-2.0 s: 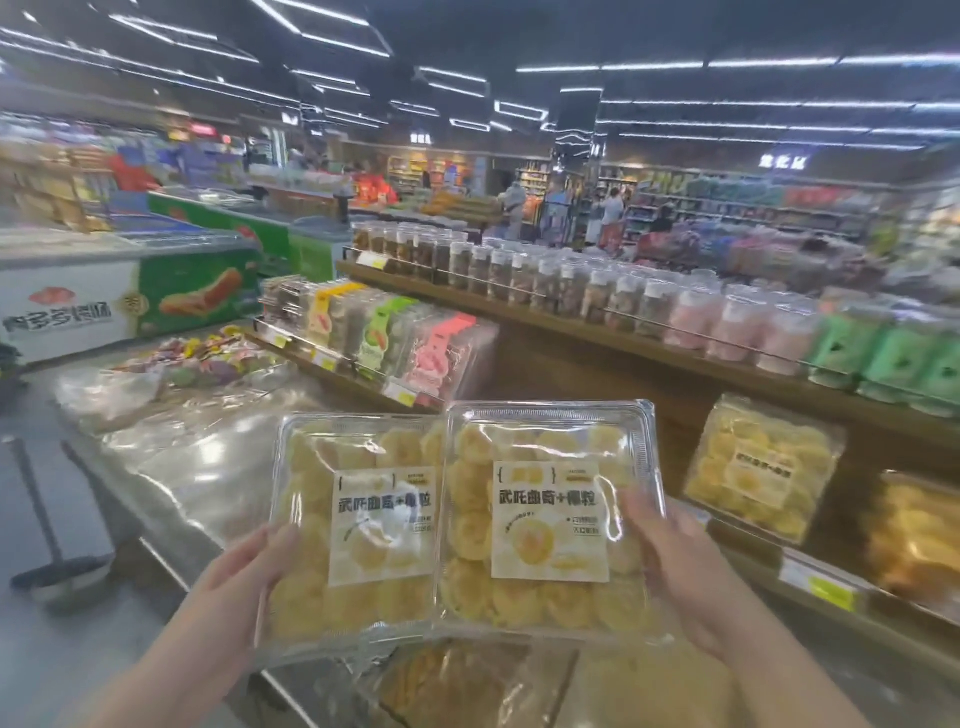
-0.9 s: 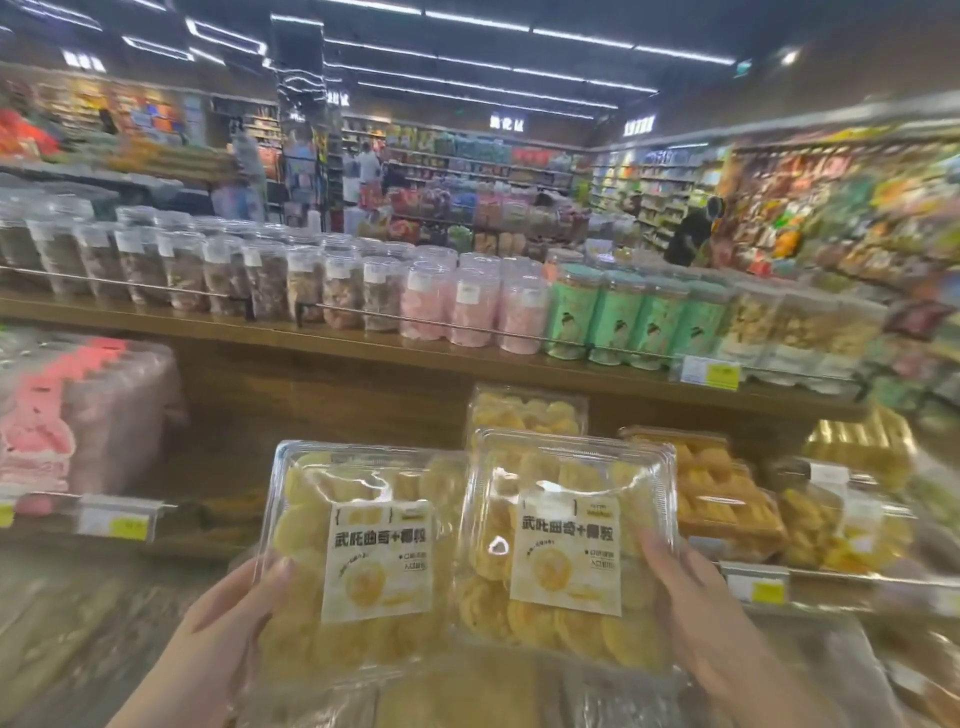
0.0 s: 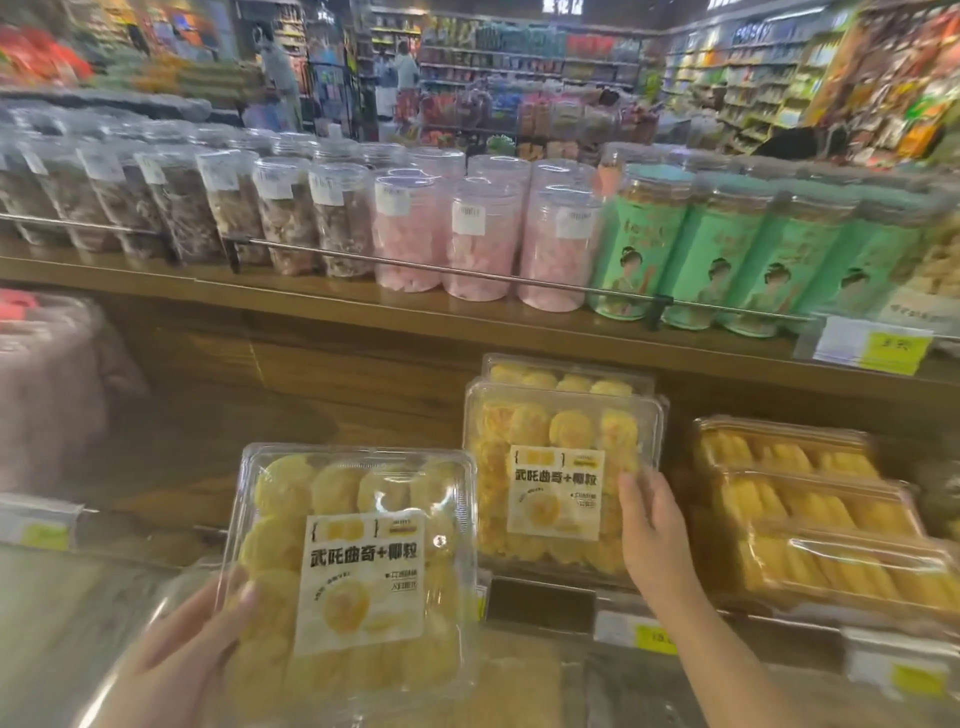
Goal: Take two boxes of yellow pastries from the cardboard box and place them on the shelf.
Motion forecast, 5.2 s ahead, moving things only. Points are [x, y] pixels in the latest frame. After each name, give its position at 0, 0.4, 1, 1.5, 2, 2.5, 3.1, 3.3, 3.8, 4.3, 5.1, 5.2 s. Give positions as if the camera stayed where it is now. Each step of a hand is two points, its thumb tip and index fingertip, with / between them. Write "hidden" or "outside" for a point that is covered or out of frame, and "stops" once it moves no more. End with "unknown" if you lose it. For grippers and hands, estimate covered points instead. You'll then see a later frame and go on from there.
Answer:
clear box of yellow pastries: hidden hidden hidden [562, 551] [592, 500] [580, 498] [575, 511] [577, 515] [577, 527] stops

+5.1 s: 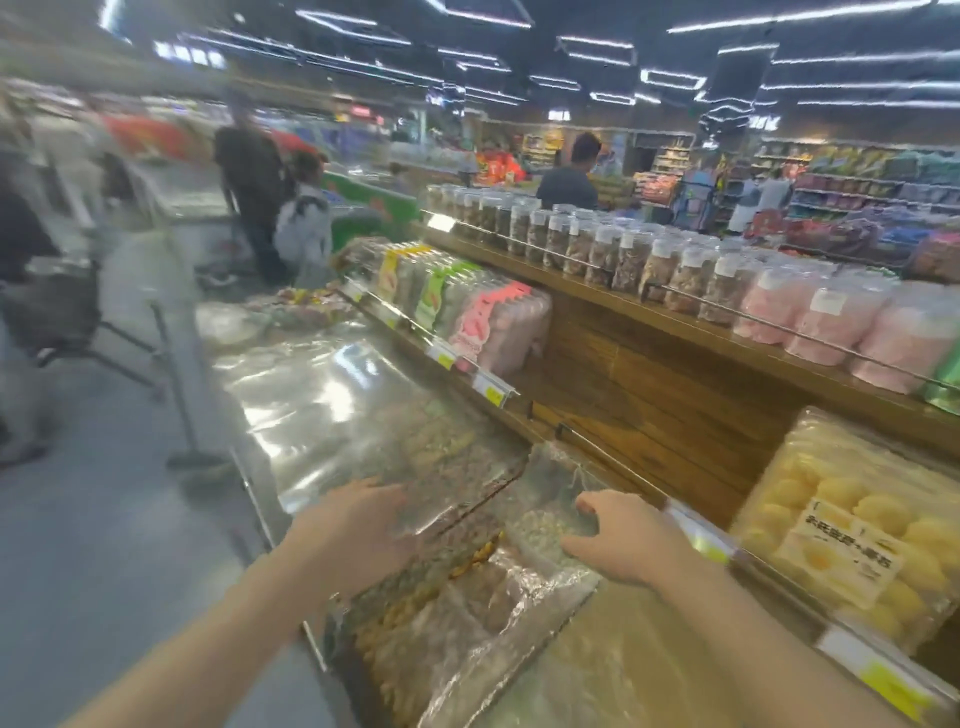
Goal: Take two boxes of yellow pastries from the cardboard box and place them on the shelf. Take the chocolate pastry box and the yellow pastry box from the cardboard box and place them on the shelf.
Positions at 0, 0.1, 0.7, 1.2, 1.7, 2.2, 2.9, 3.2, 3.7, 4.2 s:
left hand: [432, 530]/[427, 488] [365, 576]/[356, 538] outside unknown
right hand: [559, 538]/[569, 501] [500, 547]/[511, 500] outside unknown

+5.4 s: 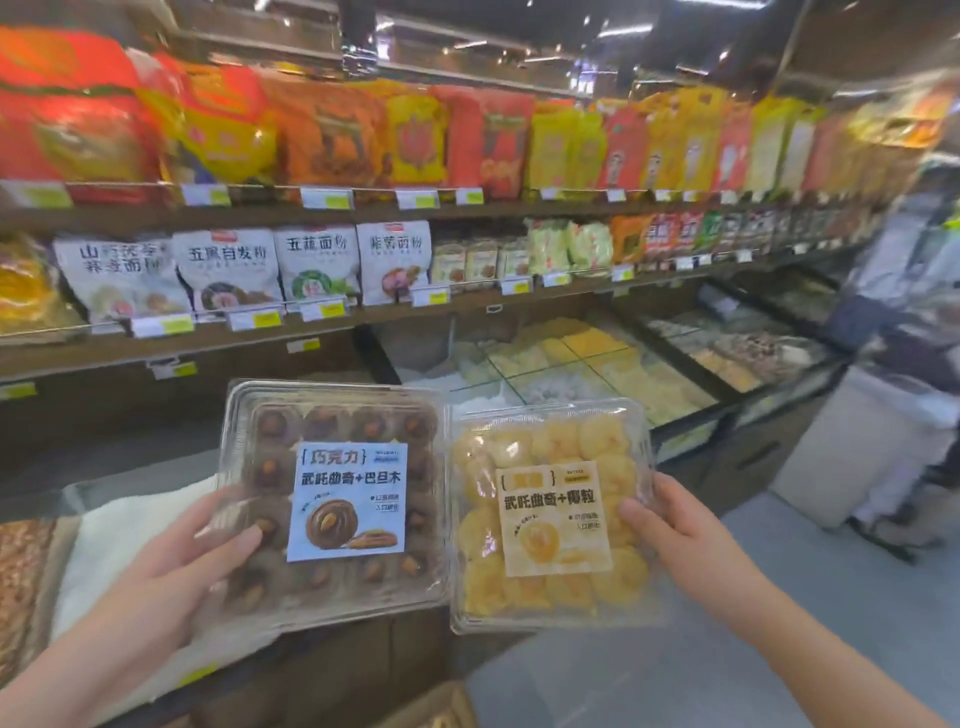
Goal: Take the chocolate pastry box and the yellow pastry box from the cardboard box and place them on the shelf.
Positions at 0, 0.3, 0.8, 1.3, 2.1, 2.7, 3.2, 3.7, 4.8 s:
clear box of chocolate pastries: [338, 500] [407, 518] [908, 697] hidden hidden hidden hidden hidden hidden
clear box of yellow pastries: [552, 516] [661, 563] outside hidden hidden hidden hidden hidden hidden
left hand: [274, 547]/[276, 495] [331, 541]/[345, 502] outside/[836, 615] unknown
right hand: [625, 502]/[615, 477] [764, 564]/[752, 537] outside unknown

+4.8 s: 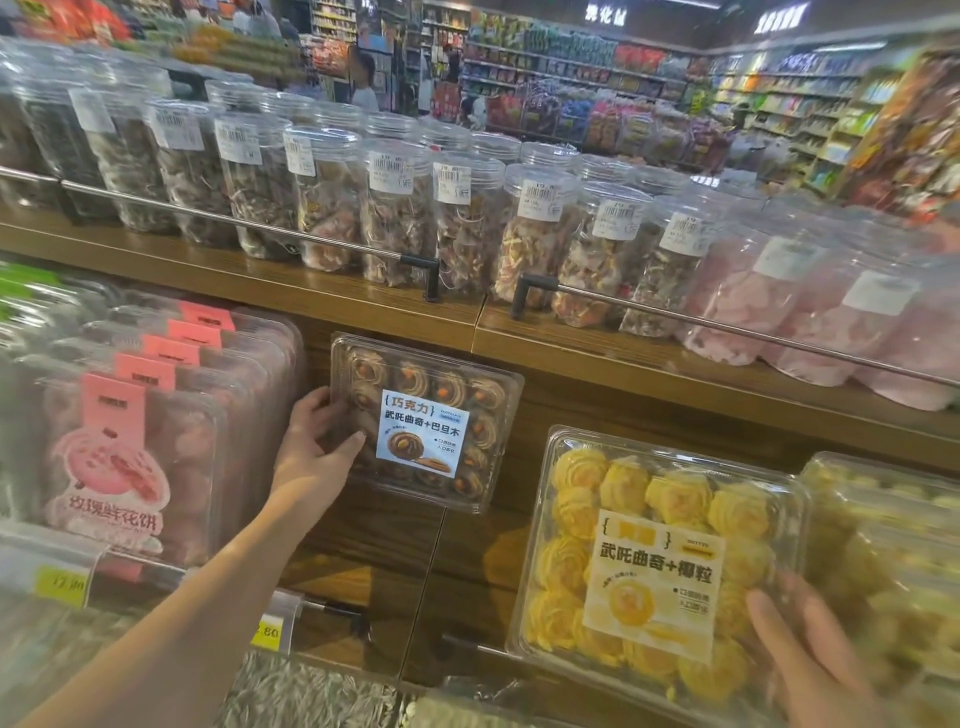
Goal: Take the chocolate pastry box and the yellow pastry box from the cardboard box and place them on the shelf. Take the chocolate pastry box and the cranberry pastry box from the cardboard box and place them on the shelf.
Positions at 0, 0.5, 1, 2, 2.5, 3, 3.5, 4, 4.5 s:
clear box of yellow pastries: hidden [663, 580] [642, 521] [626, 483] [611, 504] [611, 504] [611, 504] hidden hidden

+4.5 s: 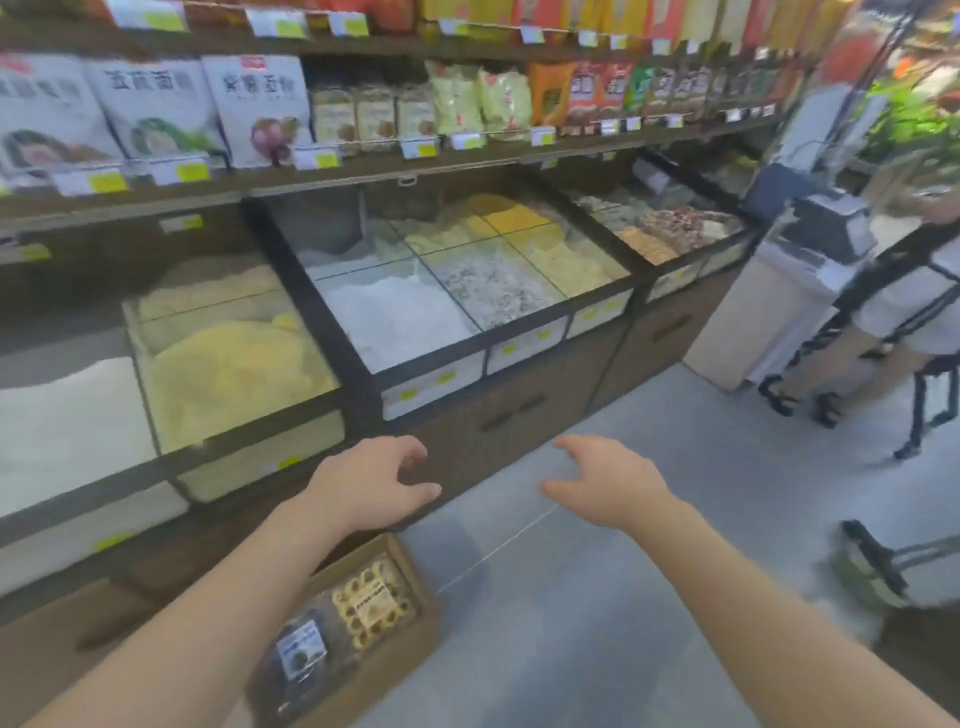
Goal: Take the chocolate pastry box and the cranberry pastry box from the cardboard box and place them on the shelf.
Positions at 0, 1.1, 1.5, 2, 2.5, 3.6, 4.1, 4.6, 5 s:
clear box of chocolate pastries: [300, 657] [300, 657] [298, 650] [303, 650] [309, 638] [268, 603] [216, 518] [142, 356] [171, 242]
clear box of cranberry pastries: [374, 602] [374, 602] [368, 601] [372, 599] [367, 601] [348, 547] [336, 440] [369, 266] [401, 191]
left hand: [443, 483]/[430, 452] [325, 623]/[306, 631] [297, 665]/[266, 664] [286, 668]/[258, 666] [301, 647]/[266, 634] [246, 629]/[231, 611] [175, 551]/[154, 524] [26, 375]/outside [11, 197]/outside
right hand: [541, 477]/[553, 434] [368, 593]/[375, 587] [376, 601]/[387, 582] [388, 602]/[394, 577] [376, 596]/[385, 575] [366, 542]/[368, 517] [368, 428]/[360, 399] [418, 241]/[408, 225] [457, 157]/[453, 123]

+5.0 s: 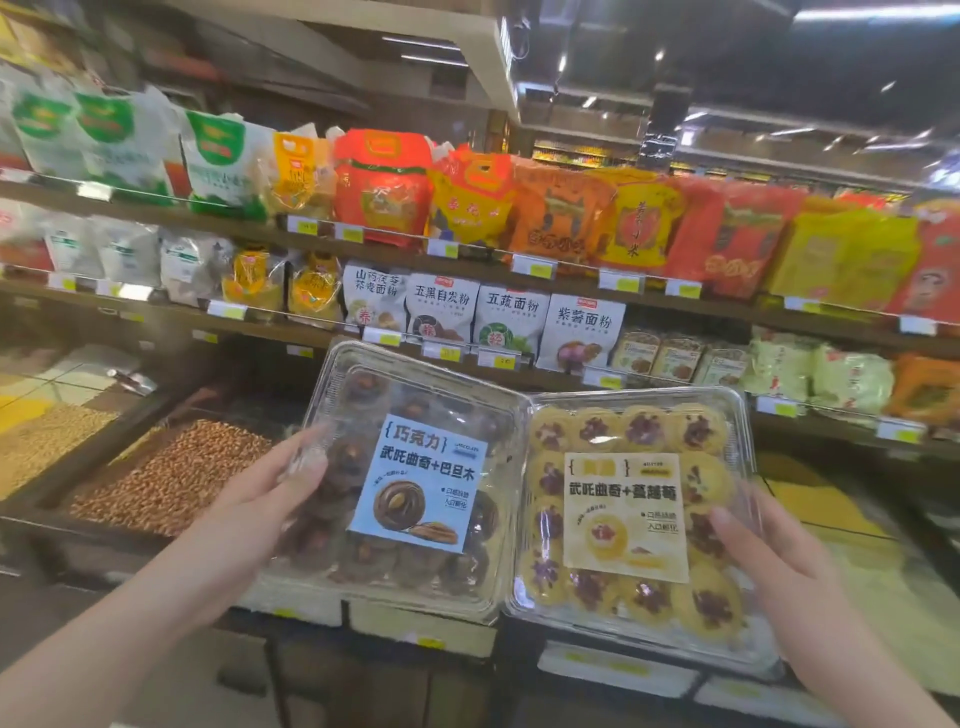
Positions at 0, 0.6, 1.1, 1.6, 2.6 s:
clear box of chocolate pastries: [408, 483] [507, 512] outside hidden hidden
clear box of cranberry pastries: [630, 518] [782, 637] hidden hidden hidden
left hand: [329, 439]/[333, 410] [436, 455]/[454, 438] outside unknown
right hand: [718, 506]/[724, 474] [918, 686]/[897, 615] unknown

